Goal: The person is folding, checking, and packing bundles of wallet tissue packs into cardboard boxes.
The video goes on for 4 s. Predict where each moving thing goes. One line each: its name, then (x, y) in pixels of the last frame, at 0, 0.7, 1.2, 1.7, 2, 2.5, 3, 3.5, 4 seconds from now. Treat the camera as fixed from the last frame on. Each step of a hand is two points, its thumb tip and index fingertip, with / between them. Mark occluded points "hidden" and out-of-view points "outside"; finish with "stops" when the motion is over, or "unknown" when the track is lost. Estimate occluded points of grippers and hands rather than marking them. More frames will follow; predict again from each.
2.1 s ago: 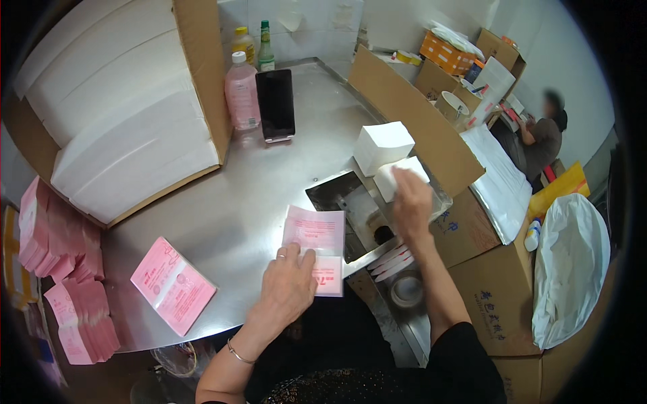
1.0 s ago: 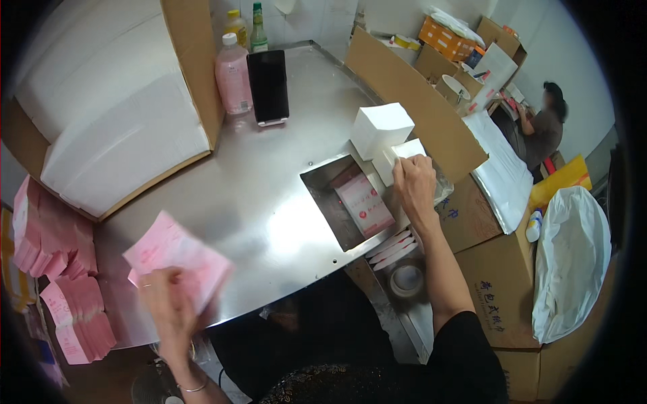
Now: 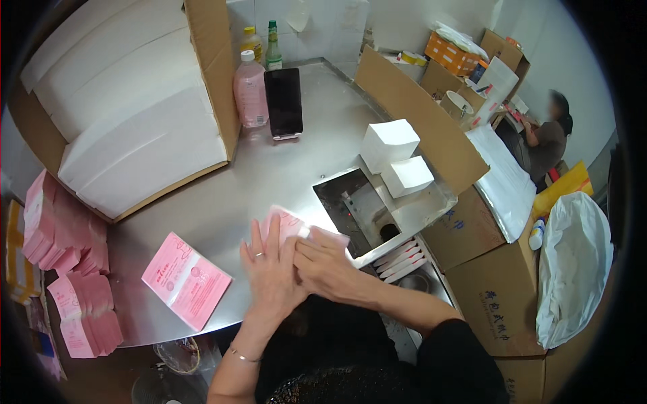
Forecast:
pink tissue wrapper: (301, 240) (320, 249) (348, 211) (372, 216) hidden hidden hidden hidden hidden
pink tissue wrapper: (186, 280) (186, 280) (186, 280) (190, 271) (316, 256) (287, 250) (322, 252) (331, 222) (365, 215)
folded white tissues: hidden hidden hidden hidden (345, 204) (271, 239) (326, 275) hidden hidden
left hand: (306, 273)/(296, 236) (315, 278)/(306, 251) (288, 302)/(294, 279) (198, 300)/(197, 287) (311, 287)/(310, 260) (295, 273)/(290, 247) (318, 275)/(306, 249) (327, 302)/(332, 262) (259, 339)/(273, 311)
right hand: (310, 261)/(305, 247) (375, 219)/(368, 203) (345, 217)/(346, 218) (400, 185)/(401, 178) (359, 235)/(352, 221) (368, 210)/(371, 197) (409, 187)/(406, 173) (328, 222)/(328, 217) (401, 190)/(406, 182)

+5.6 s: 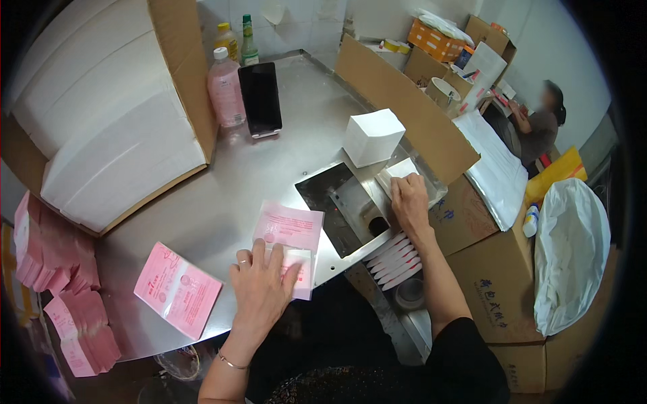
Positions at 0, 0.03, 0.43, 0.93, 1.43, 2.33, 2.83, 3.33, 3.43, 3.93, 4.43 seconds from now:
pink tissue wrapper: (287, 247) (287, 247) (306, 257) (315, 215) (358, 213) hidden hidden hidden hidden hidden hidden
pink tissue wrapper: (177, 289) (177, 289) (177, 289) (177, 289) (177, 285) (292, 254) (302, 240) (307, 242) (307, 243) (310, 249) (304, 252)
short white tissue stack: (396, 177) (396, 177) (396, 177) (396, 177) (396, 177) (396, 177) (413, 113) hidden hidden hidden hidden
folded white tissues: (292, 268) (292, 267) (313, 276) hidden hidden hidden hidden hidden hidden hidden hidden
folded white tissues: hidden hidden hidden hidden hidden hidden hidden (378, 120) (379, 119) (381, 122) (280, 198)
left hand: (301, 270)/(276, 254) (300, 269)/(276, 254) (307, 278)/(294, 258) (274, 292)/(269, 257) (176, 306)/(176, 297) (300, 274)/(286, 242) (312, 267)/(293, 247) (313, 263)/(291, 246) (315, 263)/(291, 247) (312, 269)/(298, 255) (306, 280)/(285, 239)
right hand: (391, 184)/(393, 185) (391, 184)/(393, 185) (382, 201)/(377, 182) (316, 218)/(314, 210) (385, 189)/(391, 190) (341, 224)/(344, 210) (408, 130)/(408, 123) (363, 132)/(370, 132) (364, 131)/(371, 133) (375, 138)/(372, 125) (292, 217)/(280, 188)

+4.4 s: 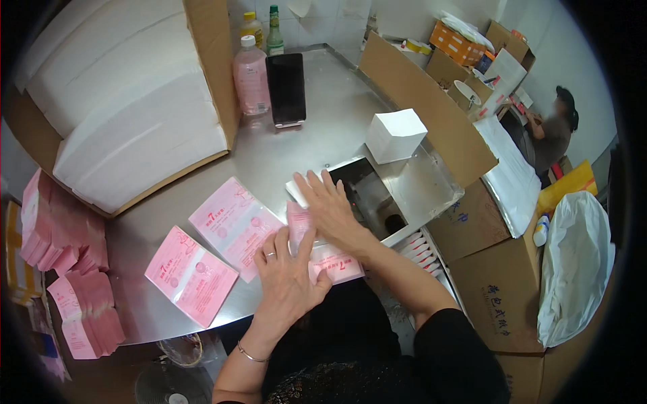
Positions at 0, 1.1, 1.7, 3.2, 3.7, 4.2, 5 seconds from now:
pink tissue wrapper: (321, 245) (379, 211) hidden hidden hidden hidden hidden
pink tissue wrapper: (238, 227) (261, 224) (298, 250) (329, 250) (341, 208) (374, 209) hidden
pink tissue wrapper: (191, 276) (191, 276) (191, 276) (191, 276) (191, 276) (193, 272) (310, 236)
tall white tissue stack: (395, 135) (401, 140) (408, 166) stops
folded white tissues: hidden hidden hidden hidden hidden (418, 154) (311, 272)
left hand: (322, 273)/(305, 231) (275, 245)/(268, 224) (301, 268)/(299, 262) (322, 271)/(316, 251) (294, 294)/(300, 259) (193, 299)/(192, 287) (309, 276)/(292, 240)
right hand: (312, 210)/(302, 180) (389, 142)/(395, 125) (403, 161)/(407, 153) (391, 193)/(388, 180) (344, 211)/(340, 203) (407, 166)/(410, 167) (323, 275)/(311, 262)

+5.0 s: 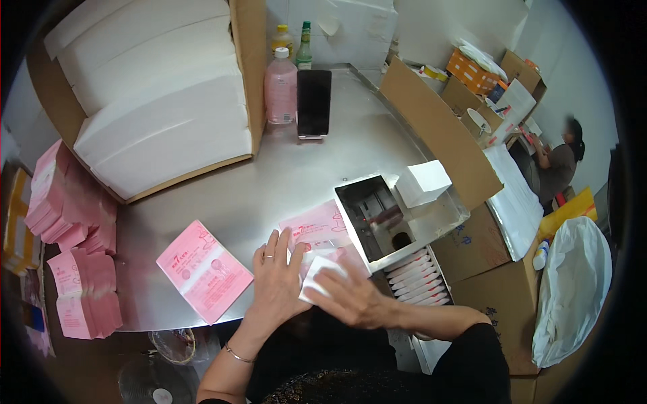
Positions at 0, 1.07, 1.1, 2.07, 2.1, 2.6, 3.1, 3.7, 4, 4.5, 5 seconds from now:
pink tissue wrapper: (323, 242) (328, 248) (330, 249) (384, 222) (384, 222) hidden hidden hidden hidden hidden hidden
pink tissue wrapper: (204, 271) (204, 271) (204, 271) (204, 264) (205, 264) (311, 247) (320, 235) (315, 249) (332, 254) (331, 220) (385, 221)
folded white tissues: (321, 278) (335, 271) (336, 273) hidden hidden hidden hidden hidden hidden hidden hidden
folded white tissues: hidden hidden hidden hidden hidden (427, 173) (386, 205) (318, 251) (332, 278) hidden hidden
left hand: (318, 281)/(305, 245) (328, 267)/(321, 250) (326, 269)/(324, 250) (205, 290)/(199, 277) (206, 290)/(201, 276) (311, 278)/(319, 258) (324, 270)/(310, 230) (329, 266)/(322, 245) (334, 280)/(323, 257) (314, 282)/(307, 238) (194, 294)/(191, 283)
right hand: (332, 282)/(322, 268) (427, 187)/(426, 176) (427, 188)/(426, 174) (415, 183)/(420, 177) (415, 184)/(421, 179) (427, 182)/(425, 170) (314, 260)/(307, 245) (415, 184)/(418, 184) (418, 195)/(414, 178) (329, 229)/(328, 219) (411, 188)/(415, 186)

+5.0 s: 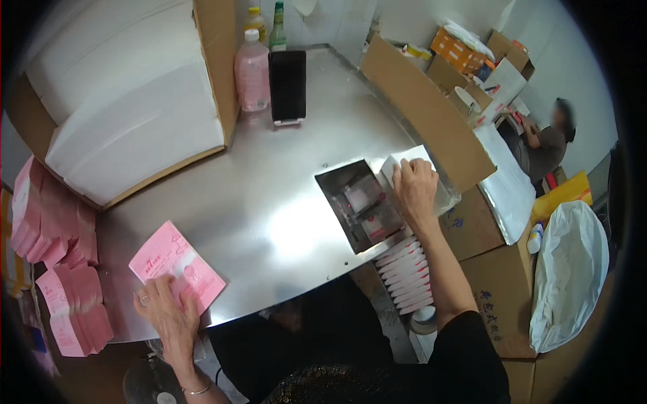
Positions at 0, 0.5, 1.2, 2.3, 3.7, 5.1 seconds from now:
pink tissue wrapper: (177, 270) (309, 251) (298, 233) (311, 238) hidden hidden
pink tissue wrapper: hidden (180, 279) (180, 279) (180, 279) (300, 237) (347, 216)
folded white tissues: hidden (403, 163) (280, 236) hidden hidden hidden
left hand: (177, 300)/(172, 289) (301, 277)/(308, 256) (305, 268)/(291, 236) (312, 275)/(310, 231) (307, 267)/(290, 231) (255, 306)/(257, 294)
right hand: (396, 172)/(400, 169) (398, 179)/(393, 161) (393, 180)/(400, 169) (310, 247)/(306, 236) (301, 259)/(293, 245) (359, 223)/(358, 220)

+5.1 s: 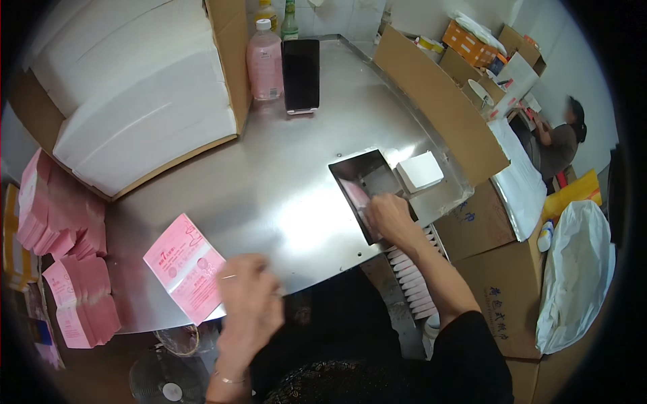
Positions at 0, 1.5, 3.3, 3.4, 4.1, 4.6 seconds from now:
pink tissue wrapper: (189, 268) (310, 220) (360, 207) stops
pink tissue wrapper: hidden (192, 269) (186, 263) (179, 258) (316, 239) (278, 226)
left hand: (265, 297)/(267, 284) (322, 258)/(307, 219) (184, 284)/(184, 275) (186, 282)/(185, 273) (313, 258)/(312, 251) (285, 254)/(257, 221)
right hand: (372, 214)/(371, 210) (320, 236)/(314, 227) (413, 172)/(418, 176) (413, 172)/(418, 176) (422, 173)/(425, 158) (276, 248)/(273, 240)

